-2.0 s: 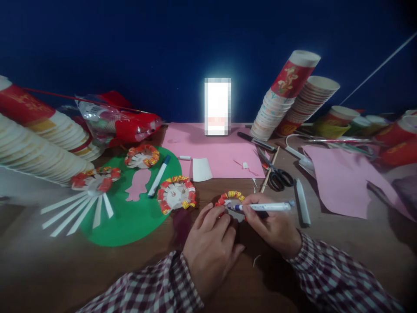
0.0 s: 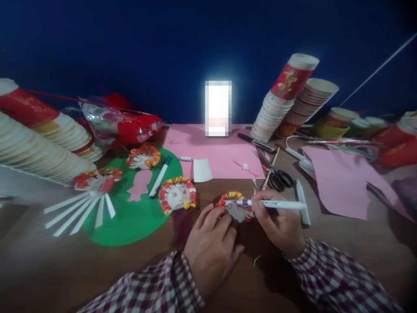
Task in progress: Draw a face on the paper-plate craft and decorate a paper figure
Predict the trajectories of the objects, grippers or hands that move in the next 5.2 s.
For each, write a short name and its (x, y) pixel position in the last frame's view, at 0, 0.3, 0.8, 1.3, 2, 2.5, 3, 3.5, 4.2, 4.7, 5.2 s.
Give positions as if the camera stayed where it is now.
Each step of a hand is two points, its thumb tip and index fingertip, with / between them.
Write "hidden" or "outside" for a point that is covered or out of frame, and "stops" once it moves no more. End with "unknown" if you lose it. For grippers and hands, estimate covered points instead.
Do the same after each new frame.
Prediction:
white marker with purple tip: (271, 204) (271, 205) (261, 207) (259, 208) (271, 209) (264, 212) (264, 211) (266, 209) (262, 208) stops
right hand: (256, 203)/(253, 204) (255, 204)/(252, 204) (247, 207)/(244, 206) (247, 207)/(243, 206) (255, 208)/(253, 205) (249, 210)/(247, 209) (251, 210)/(248, 207) (251, 207)/(248, 207) stops

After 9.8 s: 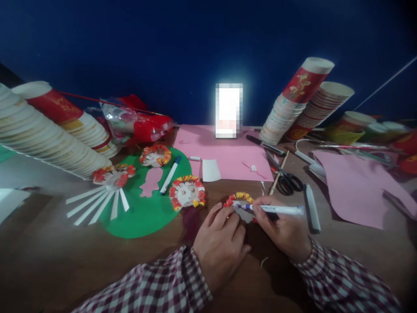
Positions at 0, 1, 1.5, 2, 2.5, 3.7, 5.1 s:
white marker with purple tip: (272, 210) (278, 206) (278, 205) (282, 208) (282, 210) (274, 212) (273, 211)
right hand: (256, 207)/(254, 208) (264, 203)/(261, 207) (263, 203)/(261, 208) (264, 205)/(262, 207) (264, 207)/(261, 207) (259, 210)/(256, 212) (259, 210)/(256, 211)

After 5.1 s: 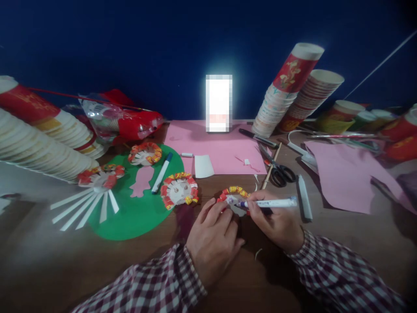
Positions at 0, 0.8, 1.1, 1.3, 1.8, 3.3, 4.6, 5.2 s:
white marker with purple tip: (265, 203) (277, 202) (285, 202) (283, 202) (282, 203) (276, 205) stops
white paper figure cutout: hidden hidden (200, 222) (200, 222) (200, 220) (119, 220) stops
left hand: (245, 238)/(240, 218) (247, 244)/(238, 224) (221, 265)/(214, 238) (208, 265)/(205, 242) (198, 232)/(199, 228) (252, 249)/(241, 227) (251, 253)/(235, 225) (252, 251)/(236, 226)
right hand: (251, 204)/(249, 205) (261, 199)/(258, 200) (265, 201)/(262, 201) (264, 202)/(262, 202) (264, 202)/(261, 203) (259, 203)/(255, 204) (256, 204)/(255, 201) (255, 203)/(254, 202)

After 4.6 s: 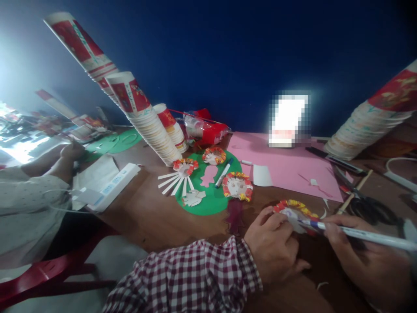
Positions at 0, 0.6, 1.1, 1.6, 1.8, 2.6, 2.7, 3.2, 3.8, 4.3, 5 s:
left hand: (316, 272)/(296, 239) (318, 272)/(295, 241) (318, 272)/(296, 242) (332, 290)/(308, 257) outside/(322, 280) (309, 252)/(303, 246) (303, 245)/(297, 242) (299, 241)/(293, 239) (299, 245)/(292, 241) (299, 242)/(295, 240) (230, 214)/(233, 208)

